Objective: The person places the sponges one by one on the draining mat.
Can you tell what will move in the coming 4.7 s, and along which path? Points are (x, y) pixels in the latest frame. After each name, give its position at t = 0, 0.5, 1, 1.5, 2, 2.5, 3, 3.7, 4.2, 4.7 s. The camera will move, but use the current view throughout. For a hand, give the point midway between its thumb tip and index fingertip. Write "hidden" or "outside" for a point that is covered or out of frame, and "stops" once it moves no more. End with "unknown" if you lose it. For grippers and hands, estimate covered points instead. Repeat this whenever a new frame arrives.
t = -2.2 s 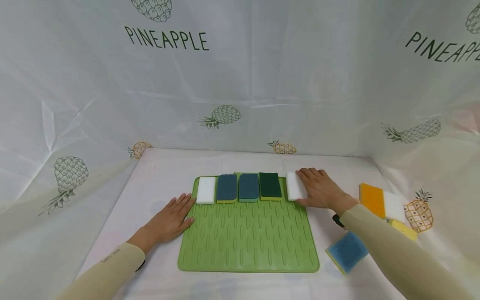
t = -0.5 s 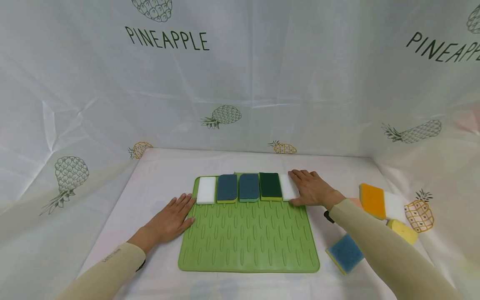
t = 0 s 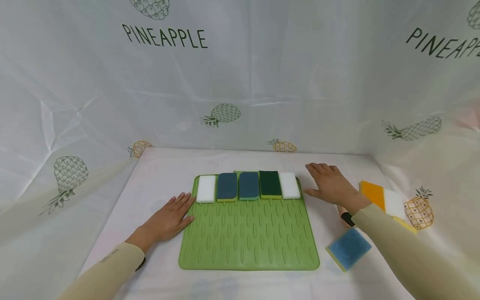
peach pink sponge: (343, 212) (343, 212) (349, 207) (342, 195) (341, 195) (335, 187) (324, 179) (281, 175) (228, 202) (202, 224)
right hand: (310, 180) (352, 206) (356, 209) (347, 196) (348, 199) (345, 191) (335, 182) (291, 178) (233, 206) (206, 228)

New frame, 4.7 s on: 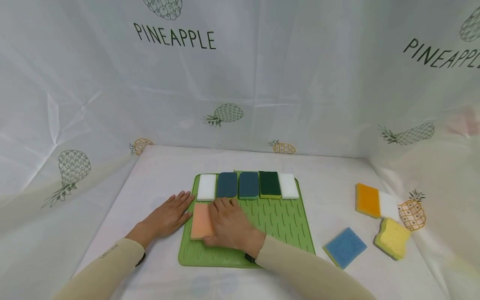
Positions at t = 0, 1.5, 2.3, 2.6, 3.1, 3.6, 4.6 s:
orange sponge: (367, 200) (367, 200) (367, 200) (367, 200) (380, 197) (380, 197) (355, 185)
right hand: (207, 226) (204, 223) (319, 184) (360, 194) (379, 202) (380, 205) (355, 192)

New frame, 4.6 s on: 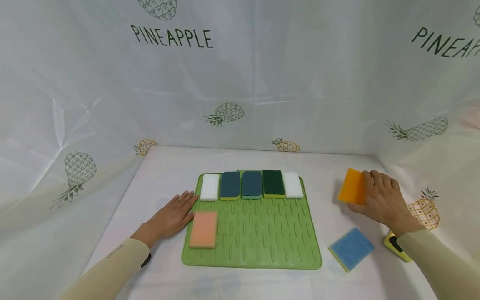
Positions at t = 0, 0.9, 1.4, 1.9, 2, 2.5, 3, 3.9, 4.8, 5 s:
orange sponge: (354, 187) (302, 182) (266, 192) (240, 216) (237, 220) (232, 228) stops
right hand: (362, 191) (311, 185) (271, 195) (242, 219) (239, 222) (232, 229) (230, 229) (230, 227) (330, 188) (365, 188)

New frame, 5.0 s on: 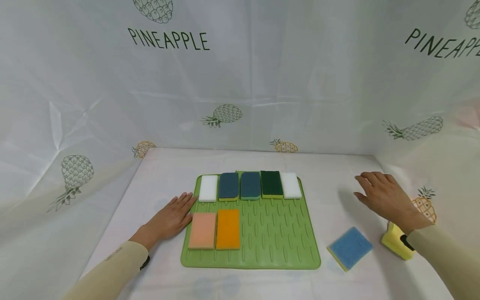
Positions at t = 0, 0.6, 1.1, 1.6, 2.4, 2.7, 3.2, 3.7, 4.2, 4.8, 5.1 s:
white sponge: (392, 203) (392, 203) (393, 203) (398, 203) (383, 189) (357, 184) (323, 181) (299, 185) (274, 201) (256, 224) (253, 227)
right hand: (362, 187) (414, 208) (408, 209) (414, 208) (395, 195) (367, 187) (332, 182) (306, 187) (279, 202) (258, 227) (254, 230)

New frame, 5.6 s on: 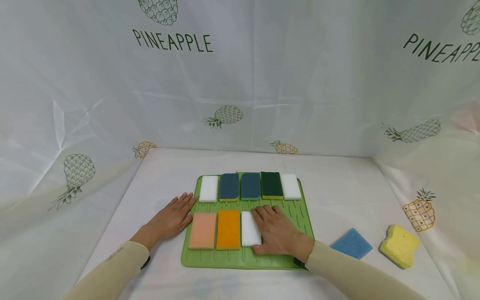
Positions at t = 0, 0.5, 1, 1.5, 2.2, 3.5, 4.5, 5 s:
light blue and yellow sponge: (352, 246) (352, 246) (352, 246) (352, 246) (352, 246) (354, 228) (343, 206) (332, 193)
right hand: (253, 231) (252, 231) (252, 231) (253, 232) (298, 223) (358, 232) (352, 211) (337, 198)

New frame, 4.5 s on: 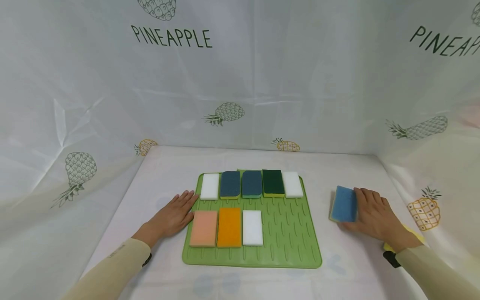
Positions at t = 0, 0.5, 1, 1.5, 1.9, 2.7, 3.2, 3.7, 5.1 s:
light blue and yellow sponge: (344, 205) (332, 193) (315, 193) (303, 200) (290, 212) (277, 227) stops
right hand: (354, 209) (340, 197) (323, 197) (309, 203) (295, 214) (280, 229) (279, 228) (280, 226) (417, 242)

